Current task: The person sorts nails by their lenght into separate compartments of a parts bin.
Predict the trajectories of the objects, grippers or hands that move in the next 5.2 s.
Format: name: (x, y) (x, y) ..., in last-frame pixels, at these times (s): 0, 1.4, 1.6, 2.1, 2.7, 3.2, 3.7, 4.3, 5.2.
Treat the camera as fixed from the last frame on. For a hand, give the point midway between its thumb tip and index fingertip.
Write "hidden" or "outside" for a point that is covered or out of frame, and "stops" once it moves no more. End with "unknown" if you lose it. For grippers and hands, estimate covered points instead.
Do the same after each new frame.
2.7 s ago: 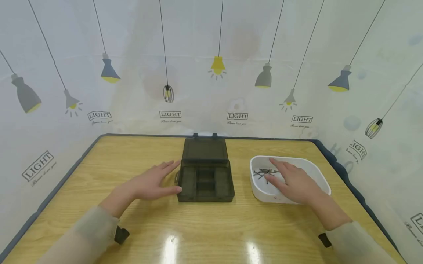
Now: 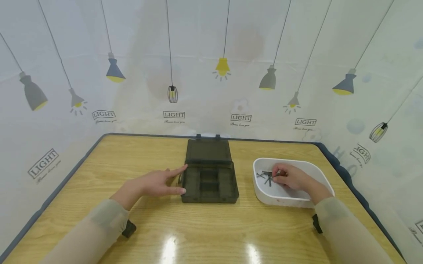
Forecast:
dark metal nail: (275, 176) (257, 163) (247, 161) (227, 159) (209, 162) (200, 170) (196, 174) hidden hidden
right hand: (270, 176) (255, 164) (246, 161) (227, 160) (209, 162) (201, 167) (198, 172) (225, 166) (272, 176)

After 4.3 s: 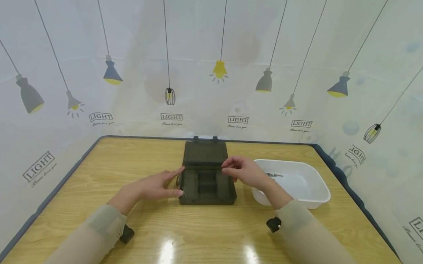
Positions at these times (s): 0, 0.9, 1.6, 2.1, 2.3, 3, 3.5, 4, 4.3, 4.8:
dark metal nail: hidden hidden hidden hidden (274, 177) (275, 176) (277, 172) (271, 165) (261, 161) (243, 156)
right hand: (223, 168) (269, 177) (270, 178) (270, 179) (271, 180) (271, 177) (274, 171) (268, 164) (260, 161) (241, 156)

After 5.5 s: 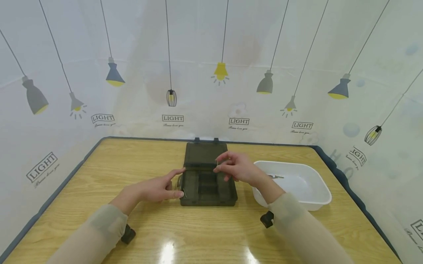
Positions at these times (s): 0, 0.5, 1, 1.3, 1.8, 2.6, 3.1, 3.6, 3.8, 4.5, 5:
dark metal nail: (217, 165) (203, 173) (196, 179) (189, 191) stops
dark metal nail: hidden hidden hidden hidden hidden (279, 177) (278, 180) (277, 182) (278, 183) (278, 182) (273, 169)
right hand: (217, 163) (204, 169) (197, 174) (199, 174) (236, 164) (276, 177) (276, 181) (276, 181) (276, 182) (276, 181) (270, 168)

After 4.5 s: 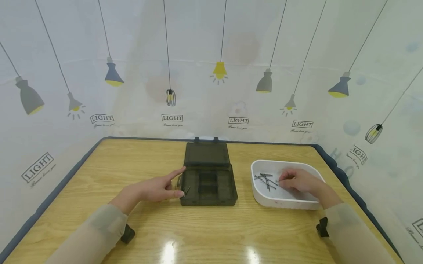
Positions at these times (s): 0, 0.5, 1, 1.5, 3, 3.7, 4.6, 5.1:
dark metal nail: (278, 182) (273, 169) (251, 163) (227, 161) (195, 177) (187, 195) stops
right hand: (277, 180) (270, 168) (250, 163) (226, 161) (196, 173) (213, 169) (260, 174) (259, 176)

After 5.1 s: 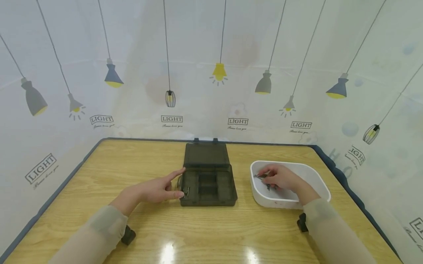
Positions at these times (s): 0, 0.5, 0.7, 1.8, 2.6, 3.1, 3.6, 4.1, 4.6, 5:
dark metal nail: hidden hidden (257, 178) (257, 177) (258, 179) (261, 180) (261, 177) (260, 169) (244, 163) (225, 164)
right hand: (258, 176) (257, 178) (258, 178) (258, 178) (257, 178) (258, 179) (260, 176) (258, 168) (243, 164) (225, 165)

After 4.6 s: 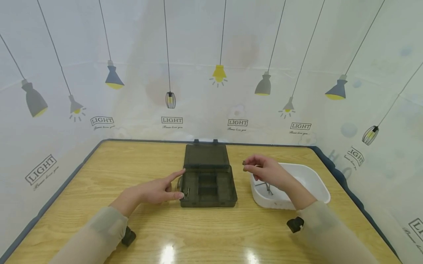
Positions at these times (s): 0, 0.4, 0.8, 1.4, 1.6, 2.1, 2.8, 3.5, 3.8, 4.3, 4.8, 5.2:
dark metal nail: (244, 164) (225, 164) (211, 169) (197, 177) (196, 179) (197, 191) stops
right hand: (243, 165) (225, 166) (212, 169) (198, 176) (198, 177) (202, 177) (255, 166) (266, 176) stops

